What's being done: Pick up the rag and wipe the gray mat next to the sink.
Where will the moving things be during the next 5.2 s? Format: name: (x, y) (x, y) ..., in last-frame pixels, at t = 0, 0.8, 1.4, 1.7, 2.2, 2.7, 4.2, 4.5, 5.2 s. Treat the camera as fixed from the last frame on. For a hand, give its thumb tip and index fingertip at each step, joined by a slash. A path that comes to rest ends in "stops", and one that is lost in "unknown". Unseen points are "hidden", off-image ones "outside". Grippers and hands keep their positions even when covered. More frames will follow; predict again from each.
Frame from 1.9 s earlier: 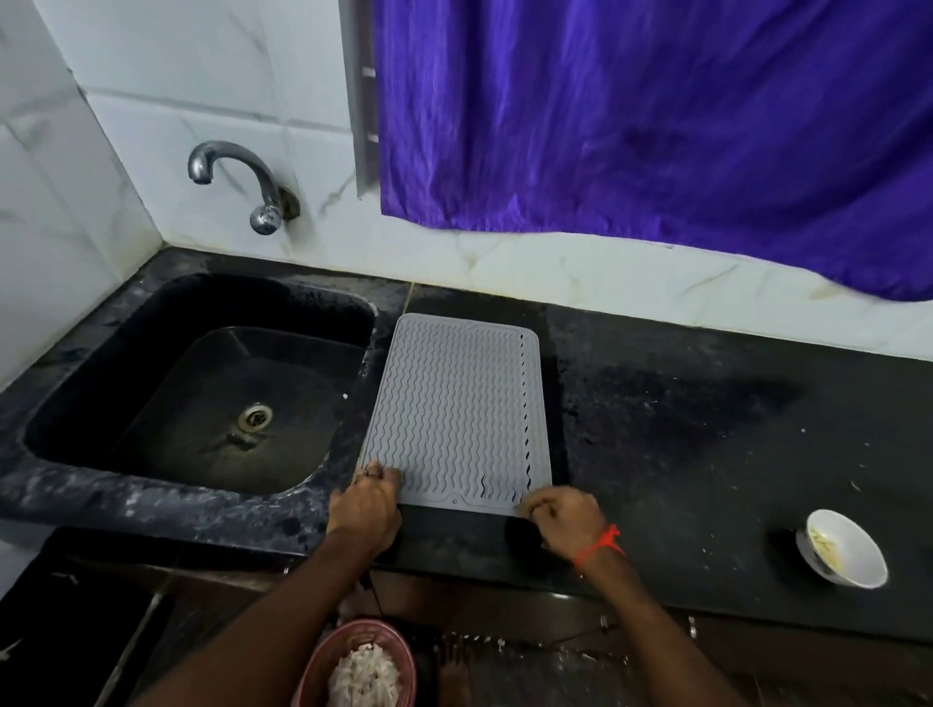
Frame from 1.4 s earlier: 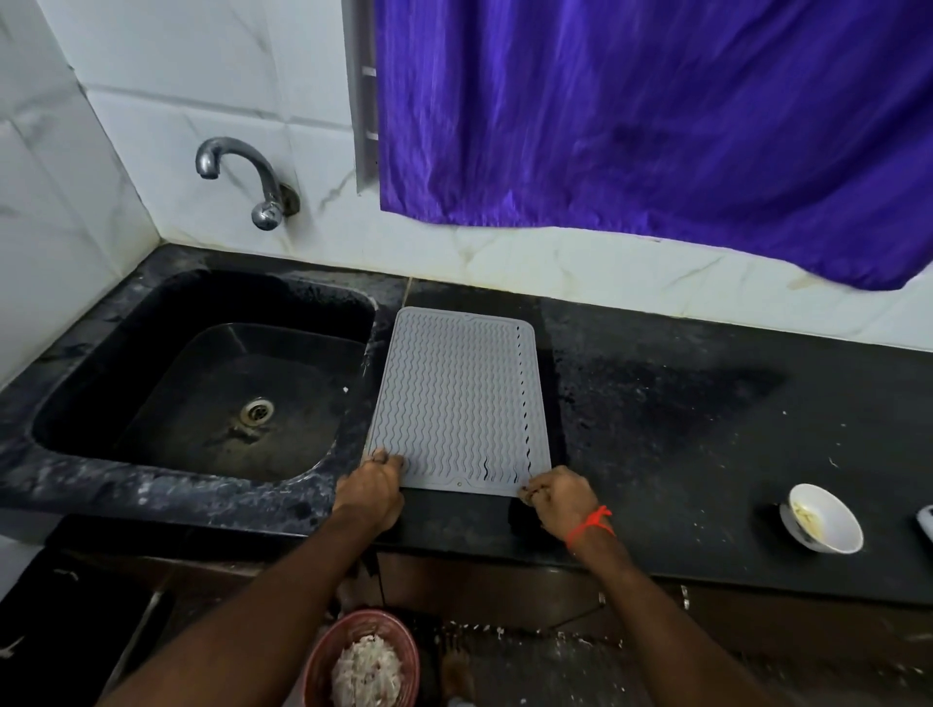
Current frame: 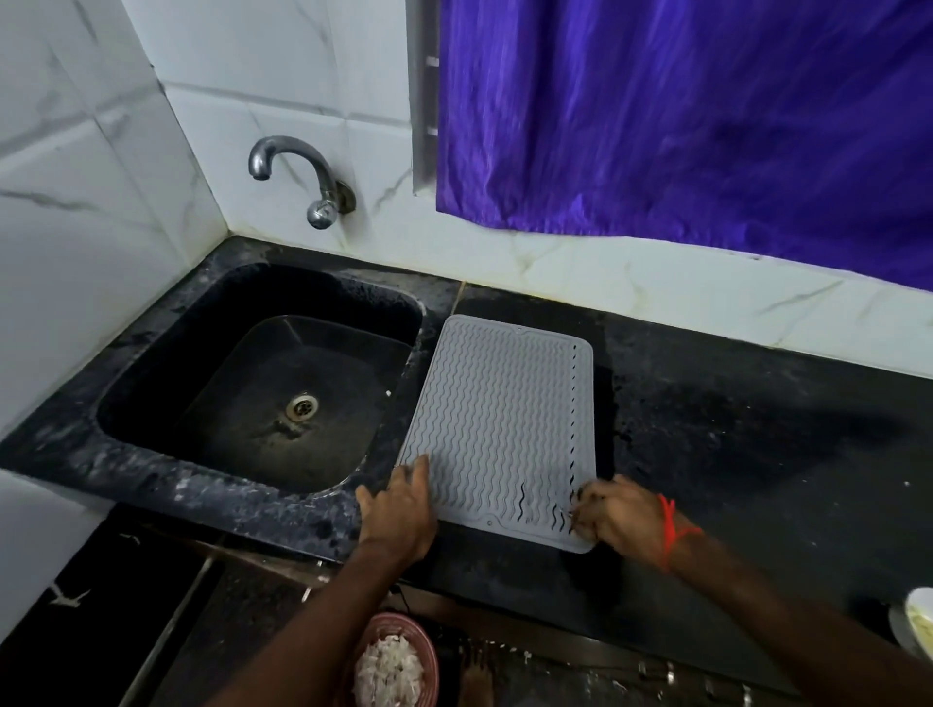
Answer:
brown checkered rag: (585, 516) (538, 459) (552, 466) (531, 495) (525, 506) (553, 466) (617, 460) (595, 397) (571, 348)
left hand: (429, 501)/(419, 449) (421, 507)/(417, 466) (417, 517)/(416, 465) (416, 521)/(416, 465) (424, 518)/(419, 468) (423, 518)/(418, 469) (425, 502)/(418, 483) (427, 495)/(420, 486) (424, 492)/(422, 474)
right hand: (590, 524)/(576, 527) (548, 462)/(531, 441) (552, 457)/(540, 440) (521, 520)/(510, 499) (536, 519)/(513, 494) (567, 467)/(549, 447) (620, 435)/(608, 432) (601, 386)/(594, 371) (567, 346)/(571, 342)

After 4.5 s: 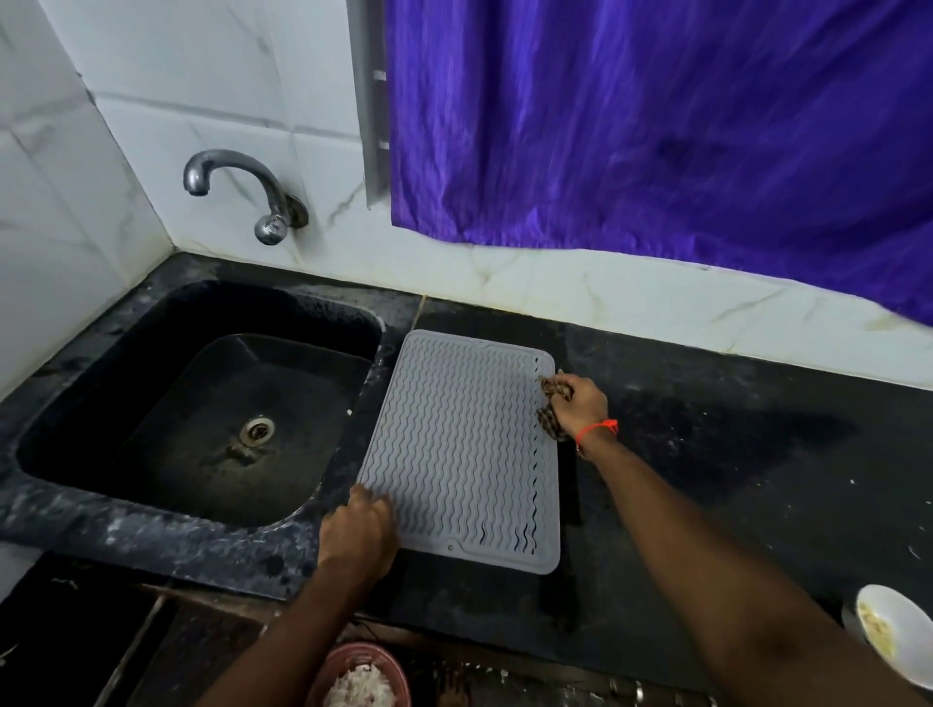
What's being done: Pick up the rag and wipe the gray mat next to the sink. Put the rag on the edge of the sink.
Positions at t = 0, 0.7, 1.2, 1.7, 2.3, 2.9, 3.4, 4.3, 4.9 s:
brown checkered rag: (554, 408) (530, 359) (529, 366) (520, 476) (528, 544) (538, 587) (653, 571) (648, 509) (476, 356)
left hand: (384, 519)/(378, 510) (382, 516)/(379, 497) (384, 517)/(378, 494) (384, 522)/(380, 503) (379, 516)/(384, 489) (514, 556)/(529, 577) (634, 540)/(618, 530) (657, 497)/(643, 486) (440, 373)/(449, 377)
right hand: (558, 397)/(552, 382) (526, 358)/(530, 353) (541, 372)/(522, 367) (536, 489)/(516, 474) (540, 519)/(518, 508) (581, 552)/(551, 539) (669, 547)/(659, 542) (664, 491)/(651, 487) (486, 337)/(484, 339)

